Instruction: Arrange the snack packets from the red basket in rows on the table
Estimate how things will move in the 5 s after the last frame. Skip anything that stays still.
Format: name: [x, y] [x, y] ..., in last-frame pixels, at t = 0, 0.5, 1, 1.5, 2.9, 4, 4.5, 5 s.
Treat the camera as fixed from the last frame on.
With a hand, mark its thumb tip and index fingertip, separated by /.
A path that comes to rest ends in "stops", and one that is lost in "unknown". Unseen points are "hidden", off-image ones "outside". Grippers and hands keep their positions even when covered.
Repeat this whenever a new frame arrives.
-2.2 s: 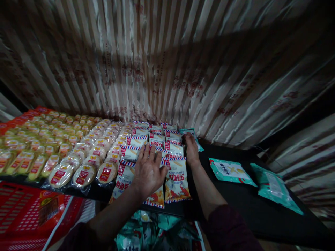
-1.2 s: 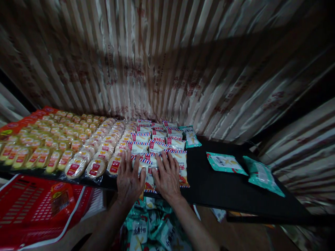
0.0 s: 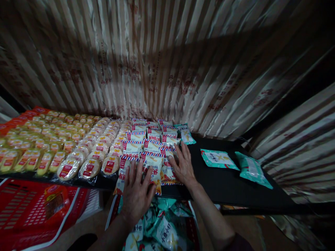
left hand: [155, 185]/[152, 168] [154, 180]/[152, 166] [174, 194]/[175, 179] [170, 191]/[172, 176] [180, 182]/[180, 166] [182, 155]/[177, 145] [196, 169]/[190, 156] unknown
right hand: [170, 158]/[175, 145] [171, 157]/[175, 143] [171, 139]/[173, 131] [168, 138]/[170, 131] [183, 138]/[187, 133] [181, 137]/[185, 131] [196, 149]/[198, 141] [202, 161]/[204, 152]

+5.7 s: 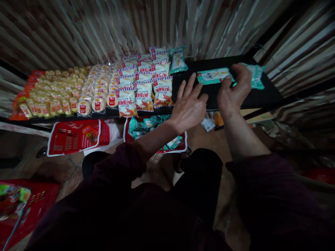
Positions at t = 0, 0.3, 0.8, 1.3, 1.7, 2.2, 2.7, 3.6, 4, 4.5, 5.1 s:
left hand: [203, 106]/[206, 100] [192, 102]/[197, 96] [181, 94]/[182, 83] [169, 114]/[172, 104] [151, 116]/[155, 104] [151, 127]/[155, 120] [148, 144]/[146, 136] [148, 146]/[149, 136] [154, 144]/[154, 140] [155, 152]/[157, 141] [142, 117]/[141, 106]
right hand: [227, 80]/[230, 68] [216, 87]/[217, 77] [203, 82]/[203, 75] [188, 88]/[187, 83] [188, 98]/[188, 91] [180, 103]/[180, 96] [170, 136]/[169, 132] [181, 135]/[180, 129] [167, 137]/[167, 131] [161, 141]/[162, 132] [168, 91]/[177, 80]

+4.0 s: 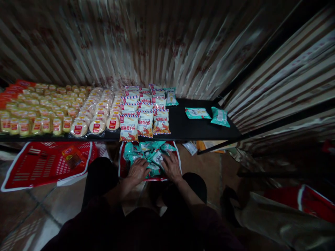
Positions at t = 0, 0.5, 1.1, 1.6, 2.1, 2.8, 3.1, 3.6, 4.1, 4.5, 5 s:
left hand: [150, 170]/[150, 165] [153, 179]/[154, 167] [143, 143]/[144, 132] [137, 131]/[132, 120] [137, 130]/[135, 120] [138, 132]/[139, 123] [138, 132]/[138, 123] [139, 131]/[139, 122] [138, 133]/[137, 123] [138, 133]/[137, 123] [140, 133]/[140, 123]
right hand: [162, 162]/[162, 155] [157, 166]/[157, 156] [166, 121]/[173, 113] [154, 126]/[159, 116] [150, 125]/[153, 114] [147, 130]/[149, 119] [149, 129]/[149, 118] [150, 130]/[151, 119] stops

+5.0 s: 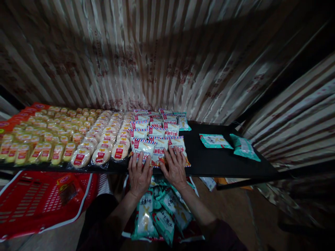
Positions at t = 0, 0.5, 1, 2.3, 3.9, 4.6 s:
teal snack packet: hidden hidden hidden [168, 198] [174, 205] [168, 204]
left hand: [149, 167]/[150, 156] [151, 166]/[150, 155] [153, 170]/[151, 157] [158, 196]/[161, 181] [170, 215]/[169, 199] [152, 193]/[153, 201]
right hand: [162, 162]/[164, 149] [162, 162]/[164, 149] [163, 163]/[164, 149] [170, 208]/[172, 193] [186, 196]/[179, 189] [179, 196]/[174, 193]

